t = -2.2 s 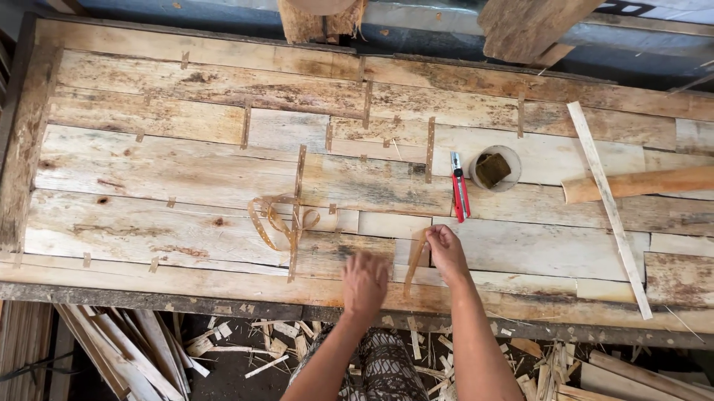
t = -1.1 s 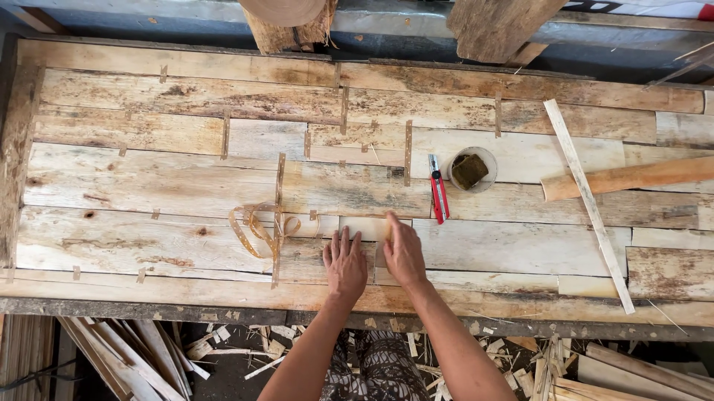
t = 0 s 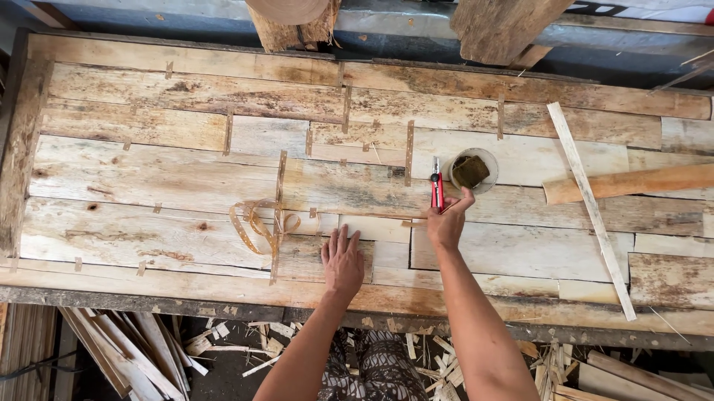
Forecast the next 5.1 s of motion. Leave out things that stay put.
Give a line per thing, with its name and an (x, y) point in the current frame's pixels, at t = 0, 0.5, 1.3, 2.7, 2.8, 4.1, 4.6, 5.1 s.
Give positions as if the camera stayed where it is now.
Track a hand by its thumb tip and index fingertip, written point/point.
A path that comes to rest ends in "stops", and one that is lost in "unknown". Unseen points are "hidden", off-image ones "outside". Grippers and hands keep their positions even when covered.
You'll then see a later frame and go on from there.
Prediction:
red utility knife: (437, 187) (412, 222) (398, 236) (403, 231) (409, 227) (411, 222) stops
short strip of brown paper tape: (415, 224) (430, 226) hidden (424, 233) (426, 230) (433, 223) (365, 225) (352, 232)
left hand: (360, 252)/(355, 231) (360, 253)/(357, 230) (362, 251)/(356, 227) (347, 243)/(335, 210) (346, 243)/(335, 210) (344, 243)/(334, 210) (343, 239)/(336, 209) (340, 235)/(336, 208)
right hand: (435, 208)/(462, 188) (425, 228)/(441, 206) (415, 243)/(410, 217) (419, 239)/(438, 206) (420, 235)/(449, 202) (434, 224)/(439, 222) (368, 230)/(371, 229) (357, 222)/(362, 227)

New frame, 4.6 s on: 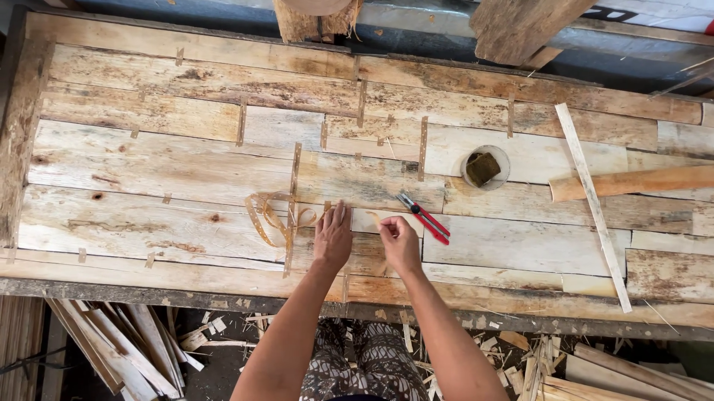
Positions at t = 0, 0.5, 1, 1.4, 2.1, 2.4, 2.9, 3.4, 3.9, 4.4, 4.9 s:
short strip of brown paper tape: (376, 222) (360, 229) (356, 230) stops
right hand: (379, 226)/(382, 226) (365, 219)/(370, 224) (361, 219)/(369, 225) (360, 220)/(365, 225) (359, 221)/(366, 226) (362, 228)/(366, 231) (366, 224)/(373, 226) (361, 208)/(367, 211) (354, 206)/(368, 213) stops

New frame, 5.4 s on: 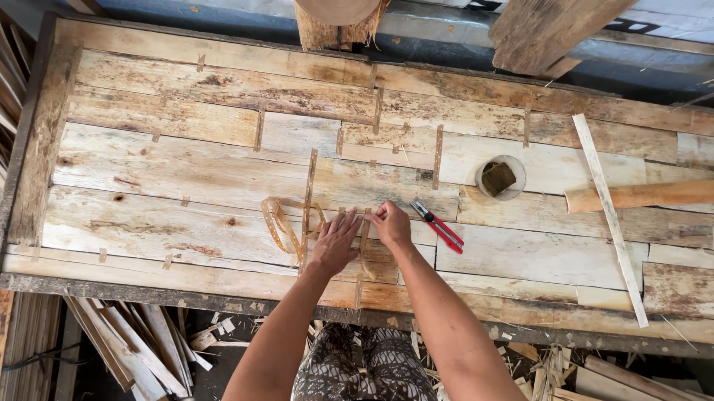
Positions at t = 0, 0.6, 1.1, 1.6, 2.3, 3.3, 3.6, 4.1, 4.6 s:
left hand: (360, 258)/(360, 214) (359, 257)/(360, 214) (360, 254)/(361, 213) (359, 254)/(360, 213) (358, 252)/(370, 227) (357, 256)/(359, 249) stops
right hand: (362, 217)/(379, 217) (365, 219)/(380, 216) (363, 226)/(379, 215) (371, 237)/(375, 219) (372, 236)/(375, 219) (357, 225)/(375, 221) (359, 225)/(376, 219) (357, 208)/(370, 217) (355, 209)/(372, 217)

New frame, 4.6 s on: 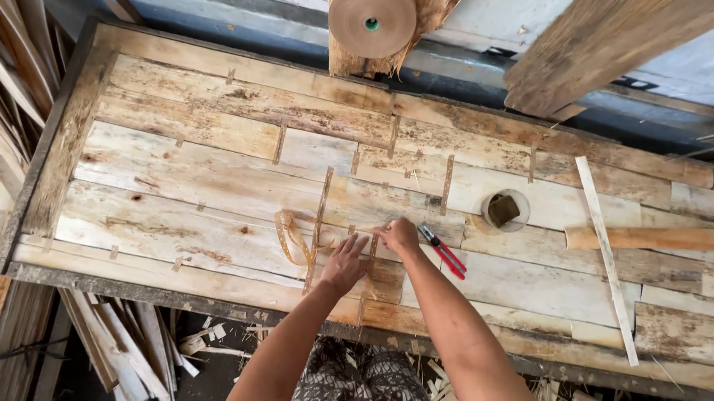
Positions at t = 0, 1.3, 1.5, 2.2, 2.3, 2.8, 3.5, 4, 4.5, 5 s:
short strip of brown paper tape: (373, 255) (373, 256) (373, 255) (352, 270) (354, 269) (356, 271) (364, 291) (390, 310) (429, 300) (453, 291)
left hand: (365, 276)/(370, 267) (380, 283)/(374, 289) (394, 295)/(391, 299) (353, 277)/(350, 281) (354, 280)/(351, 284) (355, 283)/(351, 288) (358, 298)/(354, 299) (385, 317)/(381, 316) (418, 310)/(412, 311) (450, 300)/(441, 301)
right hand: (369, 231)/(385, 241) (370, 263)/(387, 232) (368, 262)/(387, 233) (372, 259)/(385, 236) (374, 259)/(386, 232) (376, 262)/(389, 248) (375, 297)/(373, 280) (400, 305)/(402, 303) (444, 297)/(445, 292) (462, 288)/(459, 286)

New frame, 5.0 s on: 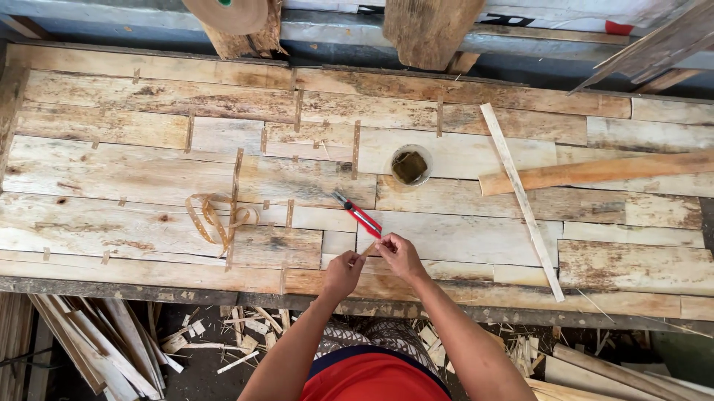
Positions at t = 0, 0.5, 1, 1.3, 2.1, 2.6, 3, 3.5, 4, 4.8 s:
red utility knife: (360, 216) (358, 214) (357, 212) (372, 216) (369, 213) (370, 225) (362, 248) (355, 248) (354, 248) (362, 236)
short strip of brown paper tape: (369, 248) (379, 186) (369, 185) (386, 190) (379, 190) (377, 193) (353, 212) (340, 218) (339, 217) (360, 200)
left hand: (364, 257)/(359, 260) (352, 254)/(352, 249) (312, 258)/(315, 237) (307, 258)/(315, 238) (318, 253)/(317, 239) (321, 252)/(318, 239) (322, 252)/(317, 238) (318, 252)/(316, 237) (317, 253)/(320, 238) (325, 253)/(321, 239)
right hand: (377, 245)/(376, 244) (362, 230)/(385, 194) (364, 226)/(374, 193) (377, 232)/(389, 200) (370, 231)/(385, 199) (380, 234)/(385, 202) (371, 252)/(365, 223) (369, 247)/(350, 228) (371, 245)/(348, 226) (372, 242)/(368, 209)

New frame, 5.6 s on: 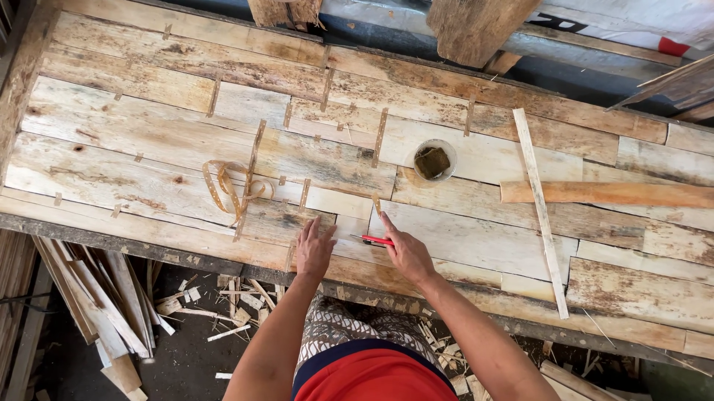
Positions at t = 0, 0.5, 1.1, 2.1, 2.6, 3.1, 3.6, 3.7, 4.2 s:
red utility knife: (376, 241) (377, 240) (376, 238) (390, 224) (389, 223) (386, 224) (409, 220) stops
short strip of brown paper tape: (376, 203) (378, 203) (379, 203) (417, 196) (411, 194) (403, 195) (428, 197) stops
left hand: (334, 241)/(335, 226) (332, 241)/(336, 234) (324, 241)/(335, 235) (330, 239)/(327, 231) (330, 241)/(326, 229) (331, 242)/(335, 201) stops
right hand: (386, 246)/(385, 213) (387, 247)/(388, 213) (387, 245)/(388, 213) (395, 230)/(424, 204) (390, 233)/(418, 202) (392, 237)/(409, 204) (412, 234)/(434, 207) stops

